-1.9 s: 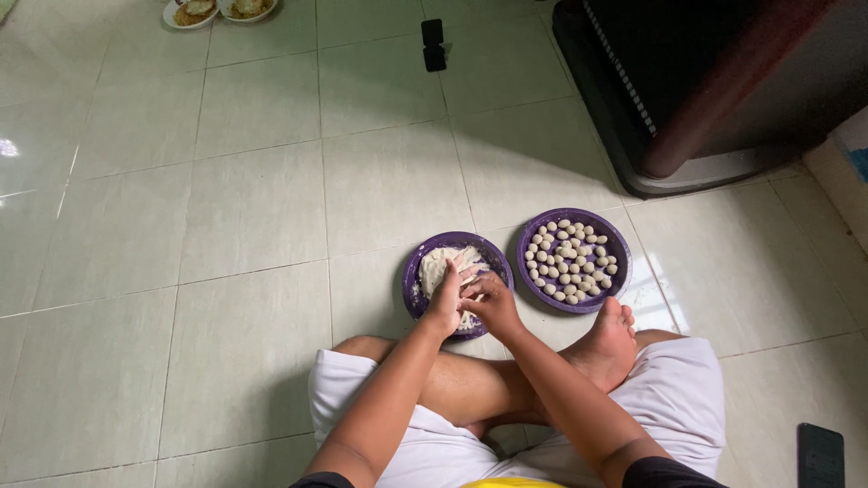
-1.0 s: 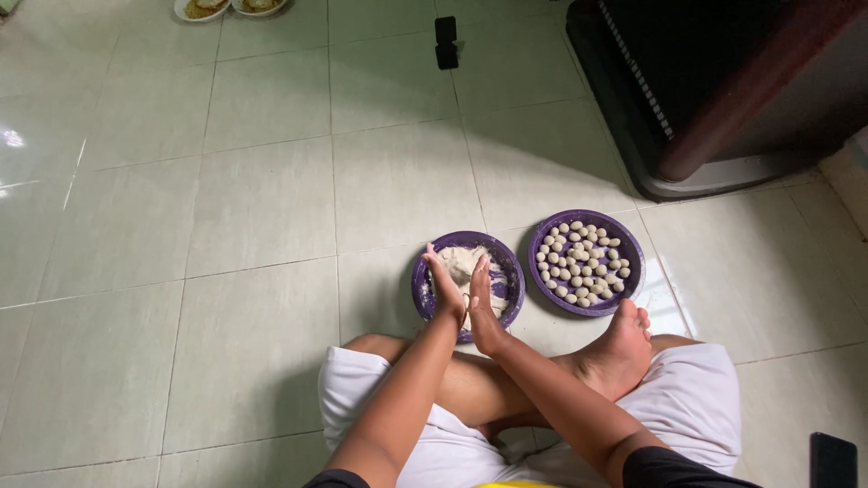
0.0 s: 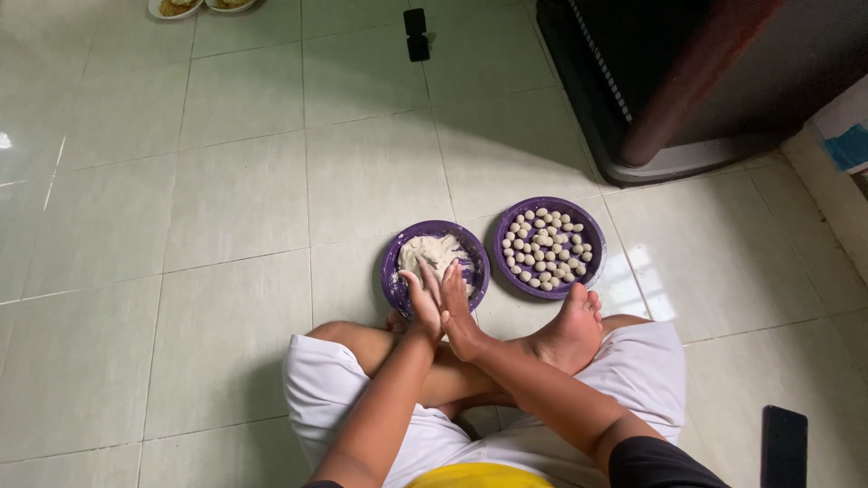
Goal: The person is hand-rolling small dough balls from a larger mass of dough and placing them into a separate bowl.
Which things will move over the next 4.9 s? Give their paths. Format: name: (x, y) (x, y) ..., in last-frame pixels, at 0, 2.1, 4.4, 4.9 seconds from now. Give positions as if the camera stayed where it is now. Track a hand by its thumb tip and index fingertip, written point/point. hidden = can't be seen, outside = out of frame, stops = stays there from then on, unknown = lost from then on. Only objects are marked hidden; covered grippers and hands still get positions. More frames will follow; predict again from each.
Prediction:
left hand: (423, 287)/(450, 264) (499, 298)/(471, 251) (478, 298)/(486, 265) (485, 300)/(492, 270)
right hand: (445, 313)/(448, 265) (529, 336)/(531, 263) (543, 303)/(547, 243) (555, 287)/(553, 238)

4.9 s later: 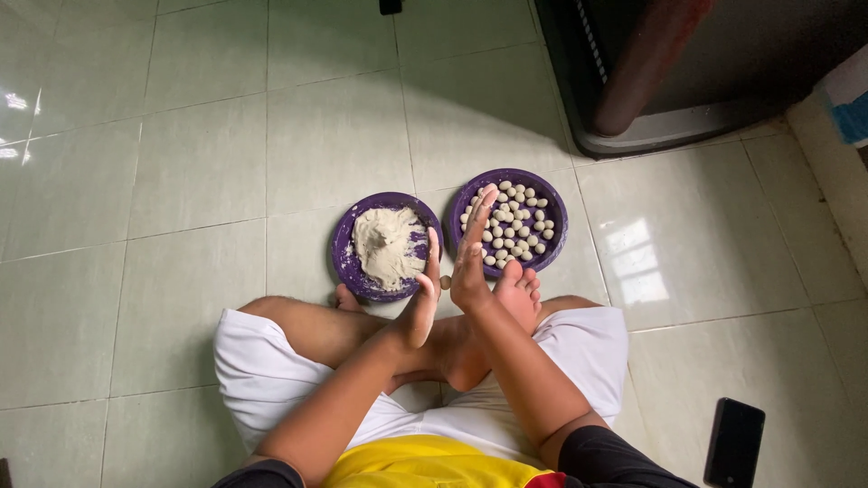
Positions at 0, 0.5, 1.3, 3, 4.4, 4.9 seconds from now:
left hand: (420, 257)/(426, 226) (423, 269)/(435, 231) (441, 251)/(465, 228) (447, 263)/(450, 232) (431, 275)/(455, 255) (418, 254)/(452, 243)
right hand: (480, 245)/(491, 193) (472, 244)/(475, 194) (466, 244)/(477, 190) (472, 255)/(487, 196) (460, 237)/(461, 183) (437, 236)/(438, 192)

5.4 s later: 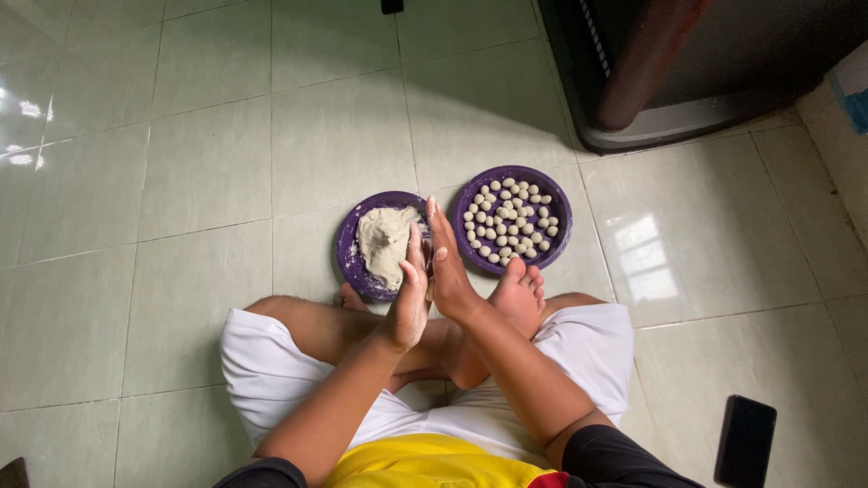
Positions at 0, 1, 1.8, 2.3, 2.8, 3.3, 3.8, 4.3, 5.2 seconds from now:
left hand: (422, 262)/(421, 225) (391, 248)/(411, 219) (452, 297)/(460, 268) (429, 291)/(429, 207) (377, 262)/(371, 190) (366, 230)/(365, 203) (438, 290)/(438, 251) (430, 232)/(437, 193) (510, 206)/(521, 167)
right hand: (440, 248)/(428, 204) (437, 295)/(437, 221) (473, 249)/(480, 190) (439, 253)/(451, 197) (409, 265)/(408, 218) (408, 282)/(394, 232) (458, 255)/(460, 193) (466, 273)/(457, 204) (543, 244)/(542, 178)

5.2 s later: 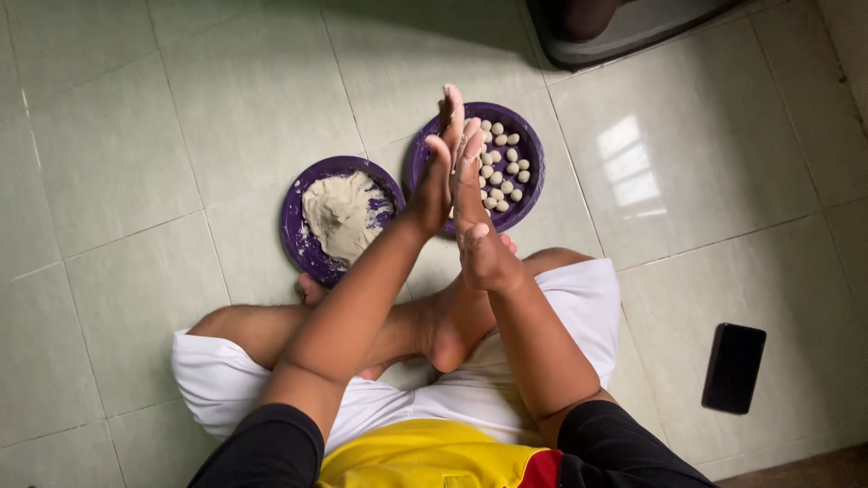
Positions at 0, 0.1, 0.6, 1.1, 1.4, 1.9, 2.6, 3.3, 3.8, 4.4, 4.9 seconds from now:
large mass of white dough: (343, 214) (343, 214) (343, 214) (343, 214) (343, 214) (344, 235) (344, 235) (344, 245) (336, 243) (343, 249) (345, 255)
left hand: (450, 164)/(460, 103) (485, 176)/(483, 116) (483, 125)/(468, 89) (432, 151)/(447, 149) (351, 202)/(338, 175) (349, 255)/(320, 206) (341, 235)/(328, 199) (354, 222)/(351, 220) (334, 214)/(328, 194) (366, 247)/(359, 208) (361, 221)/(355, 225)
right hand: (486, 229)/(479, 130) (510, 196)/(509, 107) (544, 128)/(494, 116) (503, 127)/(492, 121) (490, 138)/(491, 120) (339, 262)/(341, 232) (327, 241)/(343, 224) (319, 240)/(334, 227) (329, 236)/(335, 228) (330, 229)/(339, 226) (325, 223)/(336, 218)

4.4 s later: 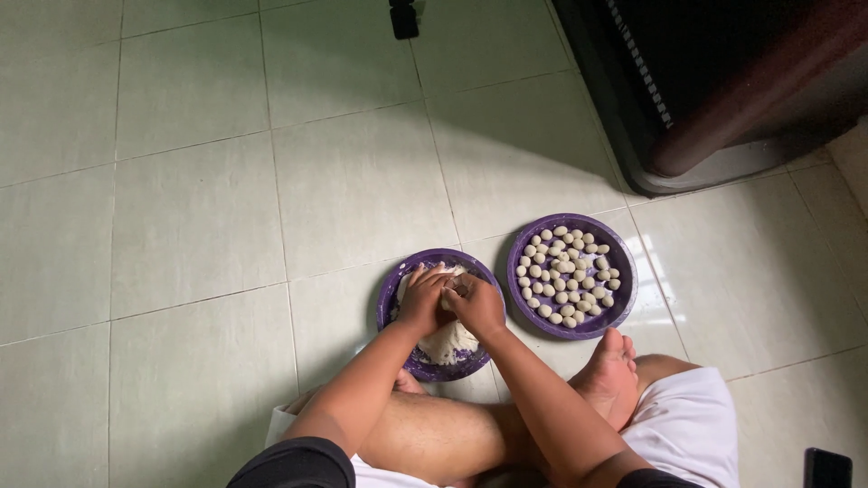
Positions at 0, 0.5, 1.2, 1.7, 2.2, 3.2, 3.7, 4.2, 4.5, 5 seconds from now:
large mass of white dough: (442, 314) (444, 321) (444, 312) (442, 311) (438, 308) (435, 296) (450, 305) stops
small piece of dough: hidden hidden hidden hidden hidden hidden (450, 291) (462, 314) (459, 303) (460, 299)
left hand: (457, 316)/(455, 277) (453, 290)/(446, 293) (453, 293)/(449, 274) (461, 289)/(448, 292) (451, 304)/(438, 258) (466, 334)/(437, 271) (456, 305)/(443, 265) (461, 309)/(457, 299) (457, 296)/(455, 289) (459, 298)/(449, 273)
right hand: (447, 292)/(451, 291) (450, 285)/(454, 282) (450, 292)/(454, 283) (455, 273)/(459, 263) (443, 295)/(447, 275) (454, 284)/(450, 278) (489, 307)/(489, 289) (465, 320)/(471, 309) (467, 322)/(466, 313) (460, 318)/(466, 303)

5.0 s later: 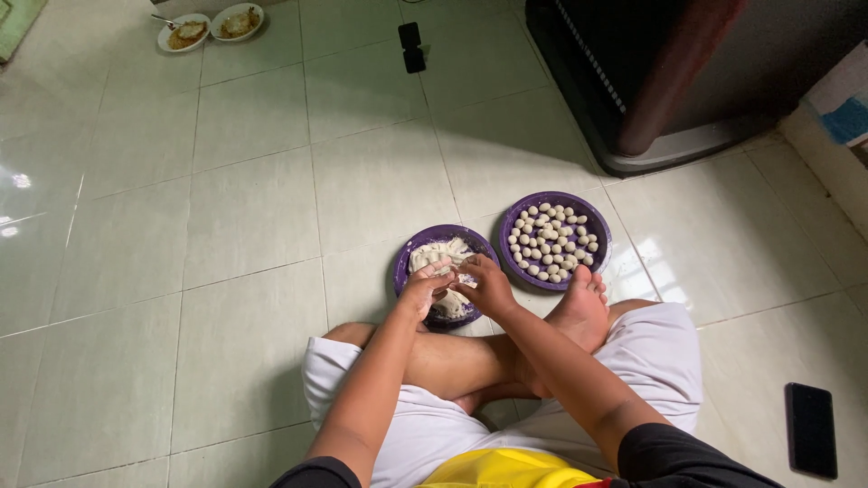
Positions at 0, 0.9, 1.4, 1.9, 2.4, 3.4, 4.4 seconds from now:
left hand: (454, 275)/(447, 259) (452, 273)/(446, 263) (460, 278)/(459, 272) (455, 269)/(452, 263) (455, 269)/(451, 260) (462, 272)/(459, 270) (436, 252)/(432, 255)

